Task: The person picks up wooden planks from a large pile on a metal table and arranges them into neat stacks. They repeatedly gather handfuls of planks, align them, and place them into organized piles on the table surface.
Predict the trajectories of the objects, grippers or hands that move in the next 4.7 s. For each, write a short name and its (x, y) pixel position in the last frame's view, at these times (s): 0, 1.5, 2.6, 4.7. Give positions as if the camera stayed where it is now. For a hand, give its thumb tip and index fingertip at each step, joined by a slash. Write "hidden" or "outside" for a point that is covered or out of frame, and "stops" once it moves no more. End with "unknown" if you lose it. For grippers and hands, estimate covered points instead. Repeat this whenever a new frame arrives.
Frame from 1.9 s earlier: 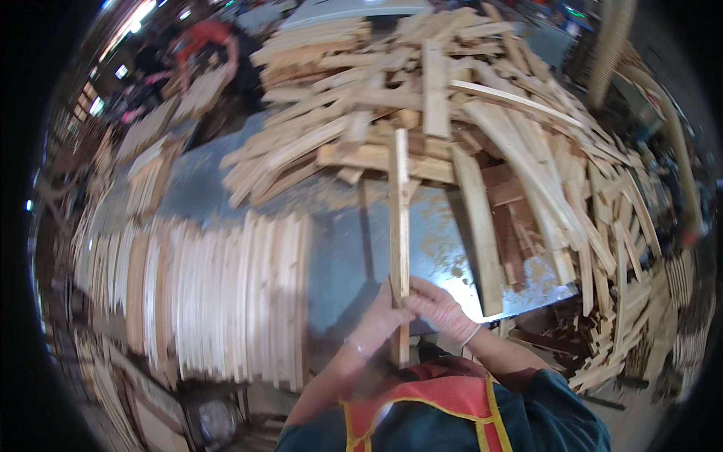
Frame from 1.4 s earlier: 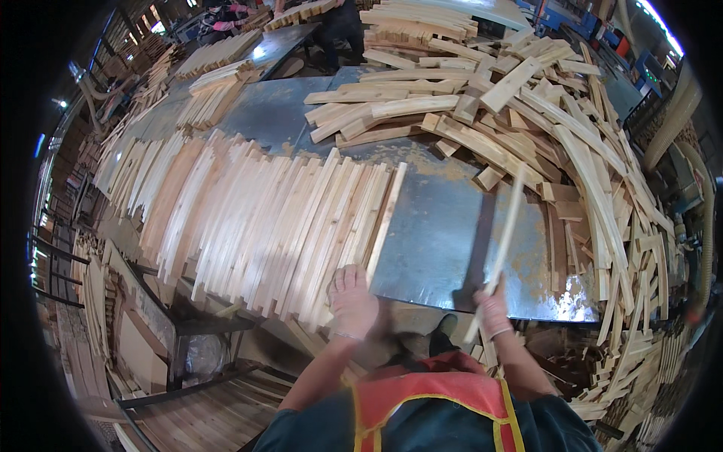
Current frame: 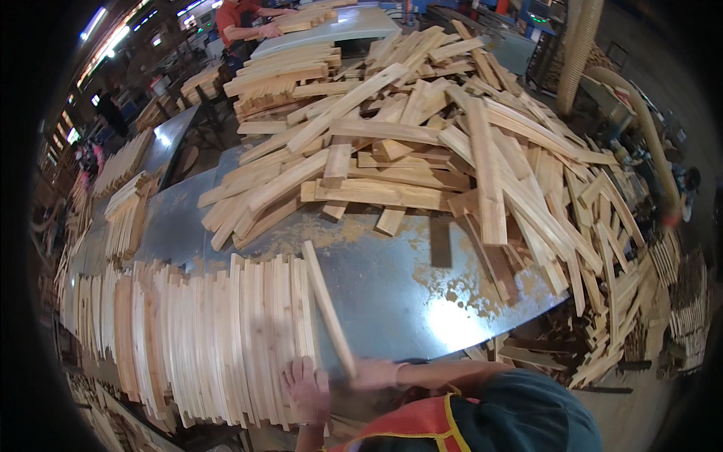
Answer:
left hand: (326, 375)/(307, 359) (372, 371)/(369, 349) (462, 333)/(462, 325) (431, 281)/(403, 258)
right hand: (354, 383)/(352, 361) (401, 344)/(401, 316) (483, 310)/(479, 290) (528, 190)/(516, 184)

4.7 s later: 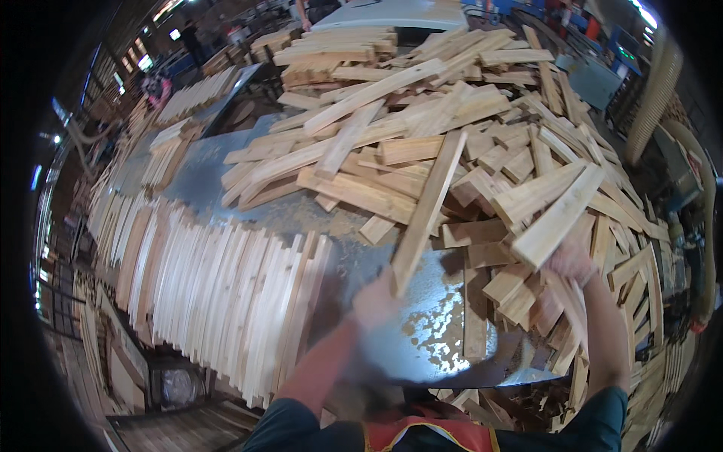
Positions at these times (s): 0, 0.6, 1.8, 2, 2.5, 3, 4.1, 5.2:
pale wooden plank: (429, 210) (315, 322) hidden hidden hidden hidden hidden hidden
pair of wooden planks: (551, 207) (494, 243) hidden hidden hidden hidden hidden hidden
bundle of wooden planks: hidden hidden (313, 306) (277, 253) (291, 340) (279, 337) (290, 332) outside
left hand: (397, 305)/(380, 270) (314, 393)/(304, 373) (289, 317)/(275, 310) (235, 295)/(208, 271) (254, 339)/(245, 314) (219, 354)/(198, 345) (246, 367)/(234, 346) outside
right hand: (539, 243)/(529, 231) (344, 312)/(364, 311) (356, 289)/(365, 287) (329, 270)/(349, 235) (345, 354)/(348, 327) (316, 355)/(327, 337) (363, 329)/(381, 314) outside/(287, 438)

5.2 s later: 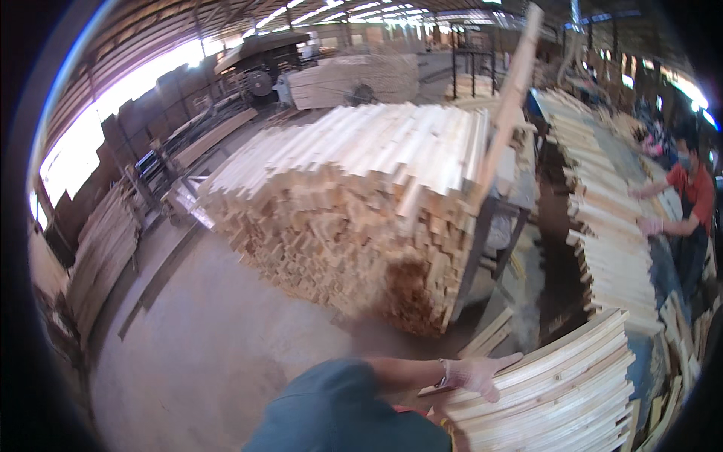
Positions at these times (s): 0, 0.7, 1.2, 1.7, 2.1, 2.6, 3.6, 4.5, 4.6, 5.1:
bundle of wooden planks: (542, 395) (322, 201) (227, 150) (212, 150) (228, 168) (218, 157) hidden hidden hidden hidden
pale wooden plank: hidden hidden hidden hidden hidden hidden hidden hidden (650, 414) (645, 326)
left hand: (491, 400)/(519, 353) (191, 264)/(207, 210) (167, 180)/(174, 152) (187, 149)/(198, 143) (215, 178)/(220, 179) (187, 183)/(183, 169) (384, 371)/(417, 374) (576, 422)/(592, 411) (601, 417)/(604, 409) (610, 340)/(625, 325)
right hand: (537, 416)/(538, 407) (360, 319)/(387, 306) (241, 184)/(268, 172) (217, 134)/(224, 134) (227, 160)/(249, 152) (192, 239)/(211, 233) (374, 446)/outside outside (573, 426)/(572, 421) outside

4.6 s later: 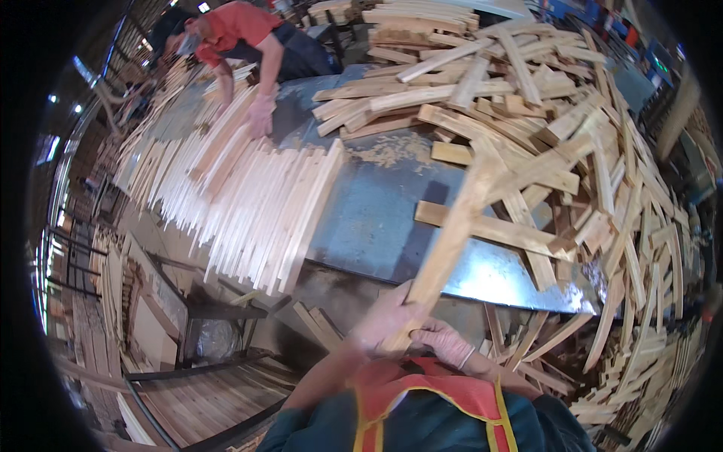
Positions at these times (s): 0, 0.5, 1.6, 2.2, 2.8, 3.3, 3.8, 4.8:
pale wooden plank: (448, 243) (317, 205) (317, 205) hidden hidden hidden hidden hidden
yellowish wooden plank: (494, 229) (481, 234) (418, 216) (332, 214) hidden hidden hidden hidden
pale wooden plank: (520, 215) (520, 215) (510, 197) (384, 201) (335, 220) hidden hidden hidden
yellowish wooden plank: (505, 167) (505, 167) (505, 167) (505, 167) (486, 184) (420, 241) (344, 212) hidden
bundle of wooden planks: hidden hidden hidden hidden hidden hidden (306, 220) (328, 222)
left hand: (417, 306)/(411, 287) (326, 252)/(313, 224) (389, 250)/(384, 227) (357, 259)/(349, 233) (377, 257)/(367, 223) (416, 263)/(404, 244) (345, 251)/(334, 229) (302, 273)/(291, 255)
right hand: (420, 327)/(415, 318) (492, 243)/(493, 246) (497, 210)/(510, 185) (374, 217)/(377, 215) (491, 197)/(489, 178) (472, 95)/(471, 97) (403, 242)/(402, 239) (382, 224)/(395, 224)

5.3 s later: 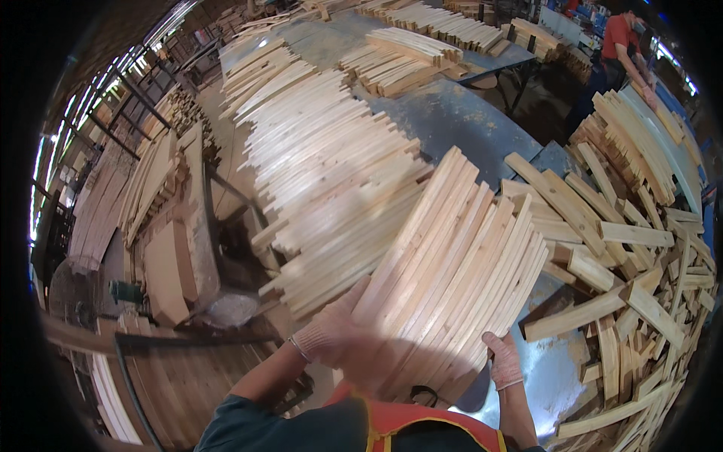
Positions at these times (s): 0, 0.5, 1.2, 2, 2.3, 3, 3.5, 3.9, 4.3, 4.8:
bundle of wooden planks: (443, 277) (469, 132) (457, 109) (457, 109) (457, 109) (457, 109) (457, 109) hidden hidden hidden
bundle of wooden planks: hidden (372, 191) (372, 191) (375, 240) (383, 246) (417, 220) (462, 117) (464, 100) stops
left hand: (379, 339)/(364, 279) (433, 121)/(435, 112) (369, 126)/(357, 108) (309, 260)/(313, 264) (330, 277)/(338, 257) (357, 229)/(359, 211) (432, 101)/(428, 98) (401, 105)/(396, 94) (246, 170)/(244, 175) (277, 196)/(276, 195)
right hand: (485, 336)/(490, 323) (514, 147)/(512, 152) (491, 168)/(495, 167) (411, 280)/(415, 266) (431, 274)/(438, 272) (428, 296)/(438, 292) (494, 137)/(501, 138) (491, 145)/(503, 150) (358, 240)/(367, 240) (372, 208)/(381, 218)

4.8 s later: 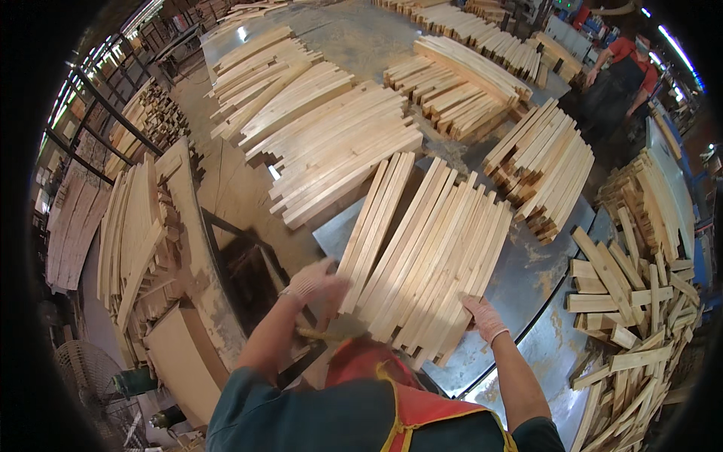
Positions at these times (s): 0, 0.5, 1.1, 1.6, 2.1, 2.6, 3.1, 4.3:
bundle of wooden planks: (420, 258) (424, 262) (521, 144) (555, 156) (553, 145) stops
bundle of wooden planks: (339, 153) (339, 153) (339, 153) (339, 153) (339, 153) (339, 153) (352, 152) (358, 170)
left hand: (345, 280)/(330, 268) (375, 267)/(373, 245) (479, 121)/(476, 107) (524, 123)/(517, 113) (298, 167)/(285, 155) (293, 118)/(285, 107) (305, 131)/(310, 124) (288, 107)/(291, 91)
right hand: (464, 294)/(463, 295) (462, 289)/(465, 287) (539, 209)/(546, 209) (571, 205)/(576, 206) (464, 279)/(468, 274) (399, 203)/(402, 209) (380, 189)/(389, 200) (381, 187)/(390, 198)

